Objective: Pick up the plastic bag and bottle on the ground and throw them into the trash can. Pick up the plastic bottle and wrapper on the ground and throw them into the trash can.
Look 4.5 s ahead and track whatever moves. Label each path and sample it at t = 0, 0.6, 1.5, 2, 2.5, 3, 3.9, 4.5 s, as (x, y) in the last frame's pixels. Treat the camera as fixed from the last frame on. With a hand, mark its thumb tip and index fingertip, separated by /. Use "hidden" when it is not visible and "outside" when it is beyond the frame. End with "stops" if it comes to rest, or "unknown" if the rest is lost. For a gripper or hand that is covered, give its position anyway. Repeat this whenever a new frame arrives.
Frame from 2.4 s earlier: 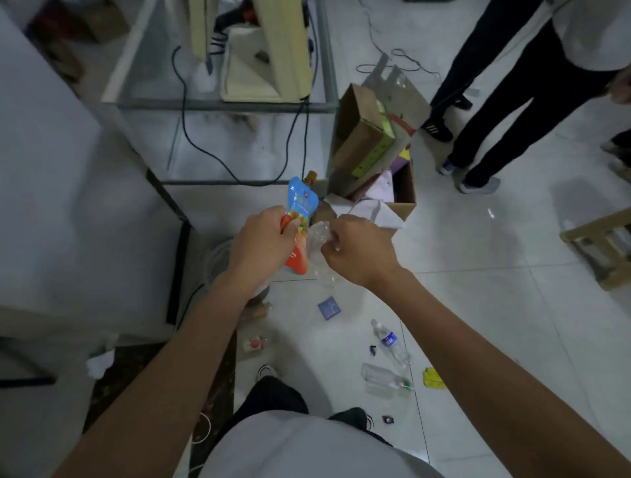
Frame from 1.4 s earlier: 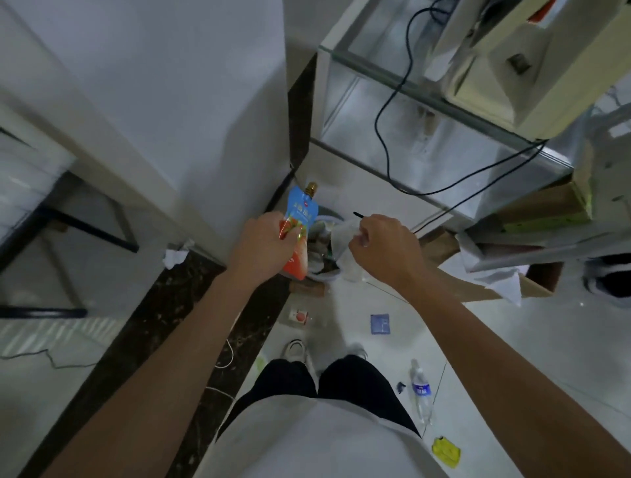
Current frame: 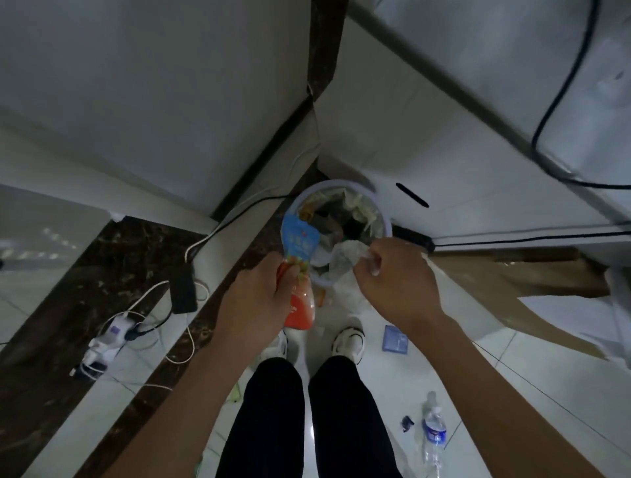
blue and orange drink pouch: (299, 268) (294, 283) (293, 279) (298, 283) (328, 230) stops
crumpled clear plastic bag: (346, 268) (322, 238) (321, 228) (321, 228) (321, 228) hidden hidden hidden
thin clear plastic bag: hidden hidden (274, 257) (278, 255) (314, 253) (320, 232) hidden hidden
left hand: (294, 263)/(287, 276) (290, 269)/(287, 279) (292, 265)/(287, 261) (299, 269)/(295, 275) (310, 266)/(316, 246) (307, 266)/(309, 247) outside outside
right hand: (368, 259)/(383, 273) (338, 236)/(344, 244) (348, 246)/(353, 251) (354, 251)/(357, 258) (345, 255)/(351, 265) (343, 259)/(351, 263) outside outside

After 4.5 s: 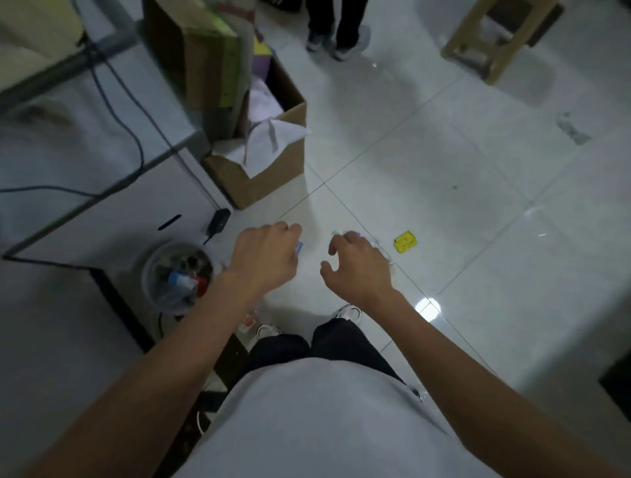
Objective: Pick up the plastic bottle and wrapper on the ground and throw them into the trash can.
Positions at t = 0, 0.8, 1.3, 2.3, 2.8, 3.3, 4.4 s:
left hand: (293, 248)/(291, 239) (418, 227)/(424, 212) (451, 215)/(458, 206) (468, 193)/(473, 182) (466, 207)/(470, 200) (412, 215)/(416, 209) (369, 244)/(379, 231)
right hand: (324, 261)/(333, 252) (440, 245)/(447, 240) (466, 244)/(475, 239) (499, 226)/(508, 225) (495, 231)/(502, 230) (442, 234)/(448, 232) (398, 249)/(408, 239)

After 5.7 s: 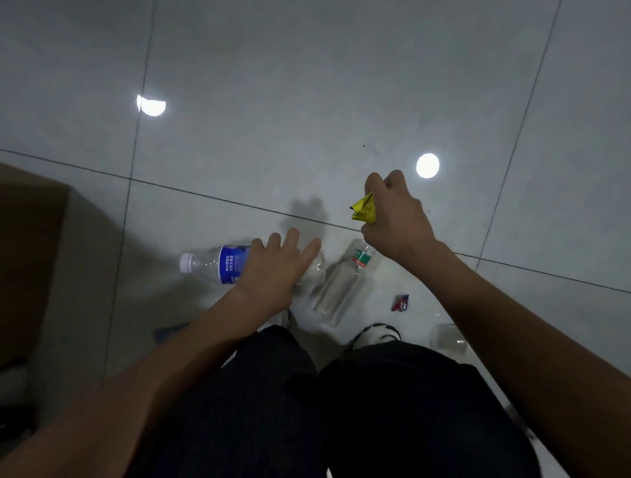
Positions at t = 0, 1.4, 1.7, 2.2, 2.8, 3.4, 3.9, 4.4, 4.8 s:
yellow wrapper: (364, 208) hidden hidden hidden hidden hidden outside outside outside
clear bottle with blue label: (246, 265) hidden hidden hidden hidden hidden outside outside outside

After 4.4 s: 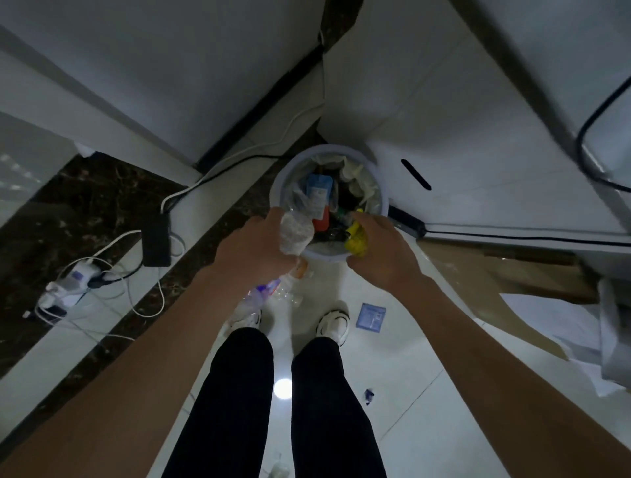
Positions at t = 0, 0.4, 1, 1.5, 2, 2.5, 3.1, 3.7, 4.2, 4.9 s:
yellow wrapper: (356, 238) (344, 227) (319, 223) stops
clear bottle with blue label: (287, 241) (324, 308) (327, 283) (327, 283) (310, 284) (314, 289) (315, 307) (346, 308) (331, 220) (297, 196)
clear bottle with white and red label: (284, 294) (284, 294) (284, 294) (284, 294) (275, 274) (281, 276) (264, 301) (250, 307) (262, 284) (305, 254)
left hand: (301, 254)/(284, 220) (280, 247)/(271, 241) (287, 303)/(278, 287) (284, 309)/(276, 287) (293, 292)/(279, 263) (295, 288)/(287, 258) (283, 313)/(275, 273) (272, 320)/(270, 274) (286, 294)/(282, 248) (320, 274)/(324, 232)
right hand: (350, 259)/(353, 212) (341, 246)/(349, 201) (349, 267)/(353, 250) (329, 293)/(329, 278) (328, 291)/(313, 274) (330, 291)/(318, 276) (329, 324)/(321, 302) (343, 317)/(353, 291) (347, 235)/(360, 205) (356, 251)/(360, 233)

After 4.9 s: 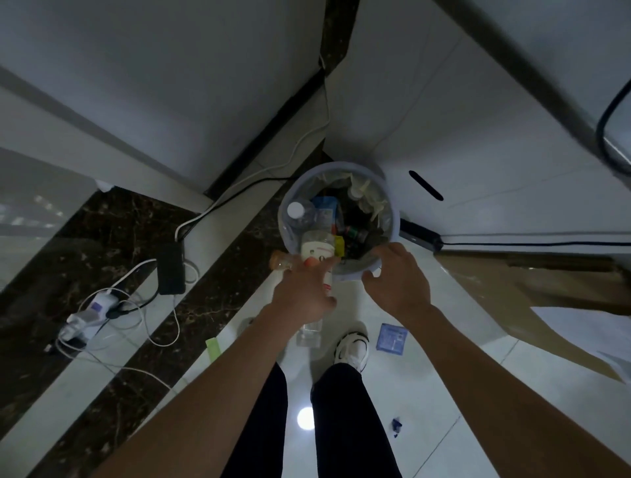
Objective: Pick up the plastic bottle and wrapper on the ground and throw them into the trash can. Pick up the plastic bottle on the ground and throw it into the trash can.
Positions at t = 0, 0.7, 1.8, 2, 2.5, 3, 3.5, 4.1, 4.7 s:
clear bottle with white and red label: (315, 276) (342, 207) hidden hidden hidden hidden hidden hidden hidden
left hand: (332, 296)/(334, 253) (340, 286)/(330, 232) unknown
right hand: (368, 271)/(372, 251) (382, 273)/(386, 257) unknown

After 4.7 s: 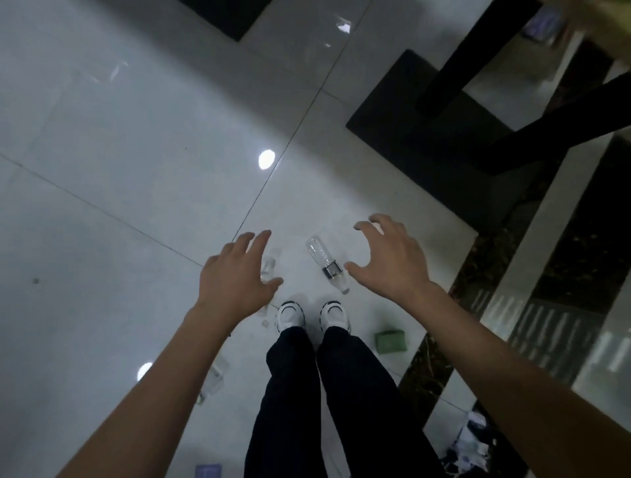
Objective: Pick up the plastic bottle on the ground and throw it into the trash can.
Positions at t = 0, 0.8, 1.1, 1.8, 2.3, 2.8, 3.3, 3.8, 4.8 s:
clear bottle with yellow fruit label: (267, 271) (267, 271) (255, 288) (233, 309) (192, 306) (13, 315) outside hidden hidden
clear bottle with dark label: (327, 263) (327, 263) (327, 258) (318, 262) (310, 256) (273, 238) outside hidden hidden
left hand: (284, 278)/(266, 230) (285, 282)/(271, 258) (283, 274)/(270, 251) (259, 290)/(255, 256) (223, 292)/(226, 237) outside unknown
right hand: (347, 263)/(357, 225) (319, 271)/(322, 242) (315, 268)/(315, 236) (306, 269)/(294, 232) (293, 274)/(280, 213) (164, 315)/(191, 109) unknown

